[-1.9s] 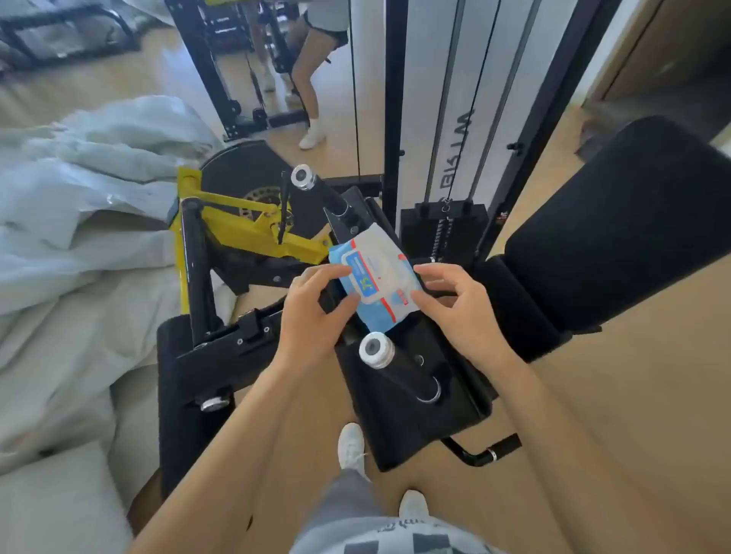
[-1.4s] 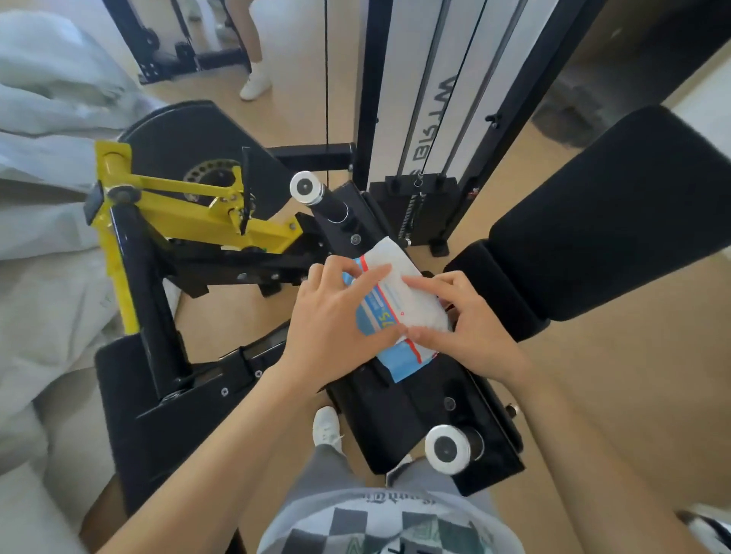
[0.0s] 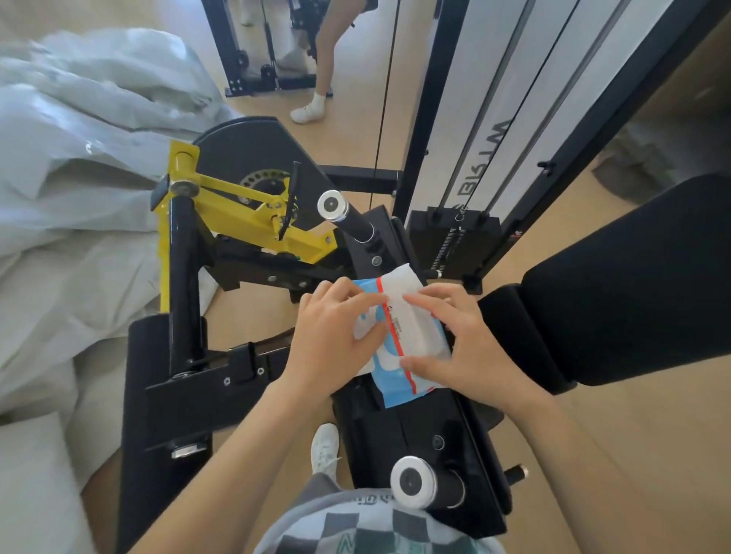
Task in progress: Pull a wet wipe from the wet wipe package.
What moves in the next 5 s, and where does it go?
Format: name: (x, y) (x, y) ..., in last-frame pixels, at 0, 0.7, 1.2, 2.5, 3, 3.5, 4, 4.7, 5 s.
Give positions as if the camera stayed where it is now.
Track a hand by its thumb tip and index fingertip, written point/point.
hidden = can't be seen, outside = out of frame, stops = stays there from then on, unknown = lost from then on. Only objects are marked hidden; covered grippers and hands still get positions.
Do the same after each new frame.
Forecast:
white wet wipe: hidden hidden hidden hidden hidden (408, 316) (463, 284) (449, 350) (445, 351)
left hand: (388, 319)/(382, 299) (389, 348)/(382, 350) (387, 379)/(381, 368) (384, 378)/(378, 368) (384, 379)/(375, 367) (387, 381)/(380, 371) (387, 380)/(380, 370) (393, 300)/(384, 281) (336, 291)/(336, 288)
right hand: (399, 360)/(406, 298) (394, 367)/(406, 295) (394, 332)/(403, 325) (392, 327)/(395, 323) (389, 334)/(397, 318) (408, 301)/(408, 304) (492, 256)/(466, 257) (443, 309)/(440, 308) (435, 312)/(431, 309)

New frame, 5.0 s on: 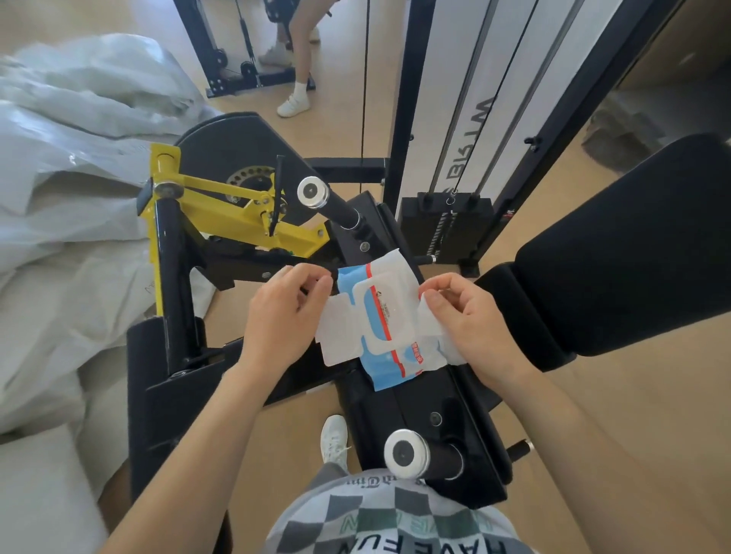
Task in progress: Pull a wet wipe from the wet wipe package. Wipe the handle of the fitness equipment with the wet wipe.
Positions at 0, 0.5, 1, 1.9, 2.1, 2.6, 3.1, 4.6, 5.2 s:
white wet wipe: (436, 329) (437, 332) (451, 329) (393, 279) (384, 277) (387, 287) (376, 275) (323, 192) (334, 206)
left hand: (325, 278)/(325, 276) (310, 273)/(326, 296) (356, 285)/(387, 299) (377, 251)/(374, 255) (383, 254)/(383, 262) (372, 267)/(375, 274) (350, 255)/(357, 259) (306, 182)/(306, 177) (306, 182)/(305, 180)
right hand: (424, 292)/(420, 289) (422, 298)/(411, 292) (441, 287)/(426, 287) (385, 300)/(401, 230) (386, 271)/(383, 253) (430, 239)/(406, 241) (413, 252)/(397, 240) (337, 201)/(318, 175) (335, 217)/(325, 190)

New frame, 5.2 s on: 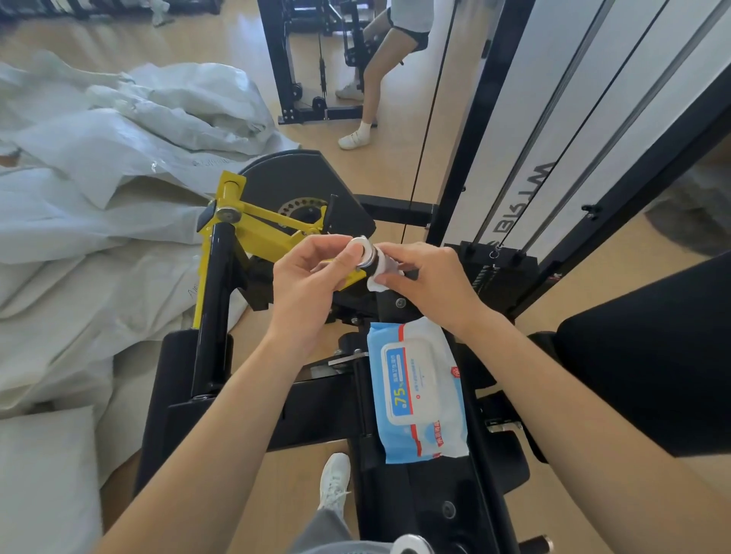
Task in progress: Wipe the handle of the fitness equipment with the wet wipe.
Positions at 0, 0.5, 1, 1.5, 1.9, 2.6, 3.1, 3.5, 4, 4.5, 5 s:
white wet wipe: (378, 265) (382, 273) (376, 257) (386, 266) (375, 258) (381, 269) (372, 292) (398, 361) (451, 541) outside outside
left hand: (356, 242)/(355, 240) (346, 255)/(351, 258) (361, 271)/(357, 251) (371, 278)/(372, 258) (355, 269)/(354, 239) (363, 273)/(366, 249) (353, 280)/(353, 267) (363, 343)/(373, 341) outside outside/(407, 531) outside/(422, 541)
right hand: (377, 274)/(372, 245) (378, 277)/(380, 252) (384, 270)/(385, 239) (402, 270)/(391, 251) (382, 265)/(376, 241) (387, 269)/(377, 246) (388, 278)/(392, 275) (417, 356)/(438, 356) outside/(448, 537) outside/(442, 535) outside/(457, 552)

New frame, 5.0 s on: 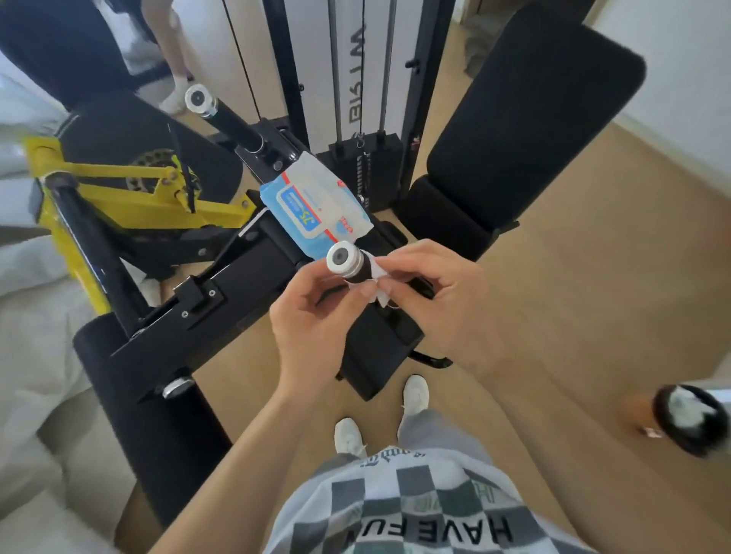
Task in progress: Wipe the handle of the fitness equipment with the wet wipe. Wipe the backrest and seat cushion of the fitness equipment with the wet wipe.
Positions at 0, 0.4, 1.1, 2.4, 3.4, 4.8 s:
white wet wipe: (377, 280) (399, 293) (381, 282) (384, 284) (481, 289) (484, 208)
left hand: (370, 288)/(352, 263) (389, 306)/(379, 292) (370, 290)/(354, 271) (372, 297)/(362, 277) (478, 321)/(469, 305) (490, 195)/(475, 199)
right hand: (383, 279)/(378, 256) (409, 292)/(400, 279) (390, 283)/(379, 263) (386, 287)/(387, 273) (501, 280)/(493, 266) (475, 179)/(471, 194)

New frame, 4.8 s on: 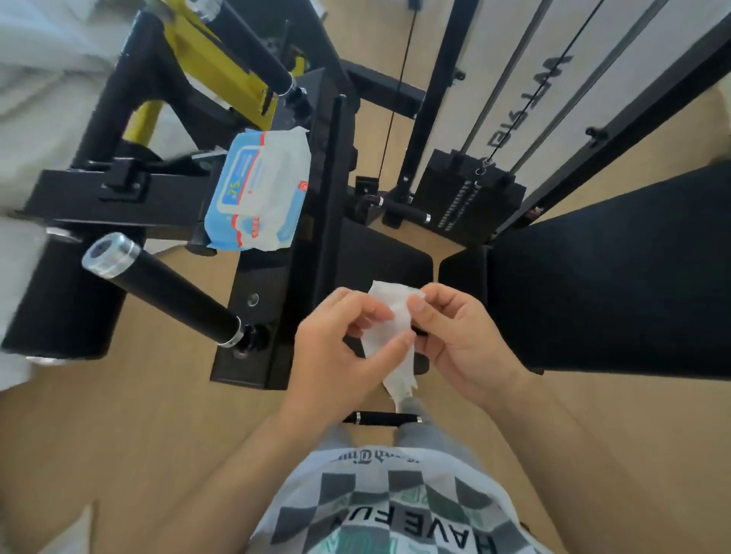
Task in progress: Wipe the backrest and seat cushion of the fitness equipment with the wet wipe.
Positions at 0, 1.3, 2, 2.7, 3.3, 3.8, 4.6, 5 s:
white wet wipe: (392, 334) (367, 343) (316, 338) (318, 327) (317, 317) (332, 243) (340, 179) (339, 139)
left hand: (406, 328)/(390, 316) (314, 378)/(325, 371) (296, 392)/(303, 390) (277, 364)/(261, 358) (276, 365)/(260, 359) (284, 363)/(265, 353) (297, 282)/(287, 268) (298, 277)/(290, 263)
right hand: (414, 297)/(402, 308) (381, 297)/(374, 296) (307, 353)/(317, 301) (302, 368)/(309, 294) (299, 364)/(301, 298) (308, 276)/(325, 207) (318, 197)/(345, 137) (329, 142)/(350, 113)

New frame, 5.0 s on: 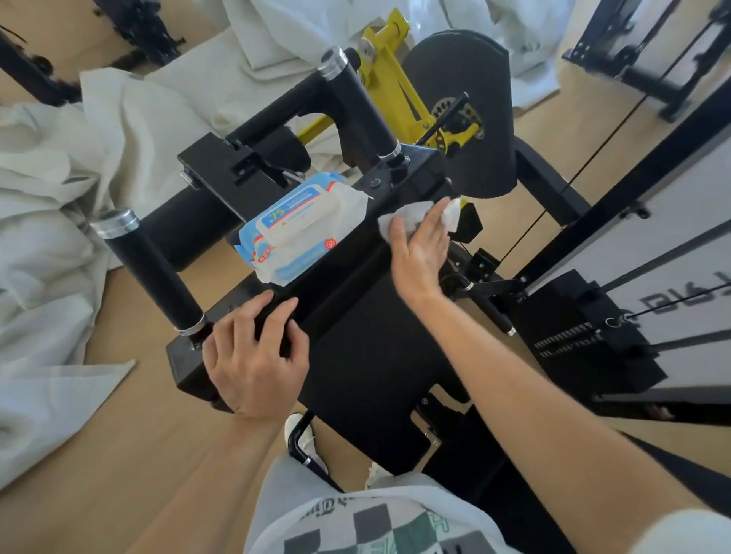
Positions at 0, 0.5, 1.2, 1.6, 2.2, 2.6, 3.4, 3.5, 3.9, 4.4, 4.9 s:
white wet wipe: (416, 217) (435, 197) (384, 258) (353, 293) (344, 301) (321, 329) (332, 319) (327, 323) (320, 332) (304, 355) (256, 399)
left hand: (278, 315)/(281, 299) (281, 315)/(282, 300) (283, 324)/(284, 309) (279, 352)/(277, 325) (306, 374)/(318, 329) (287, 382)/(295, 354) (292, 402)/(302, 369) (285, 399)/(293, 368) (229, 406)/(243, 383) (228, 426)/(236, 400) (192, 447)/(191, 418)
right hand: (398, 216)/(445, 198) (422, 194)/(464, 177) (374, 242)/(368, 252) (353, 268)/(353, 280) (366, 277)/(354, 286) (328, 317)/(327, 309) (341, 299)/(334, 298) (334, 302)/(324, 305) (328, 311)/(318, 315) (301, 335)/(302, 334) (264, 371)/(251, 372)

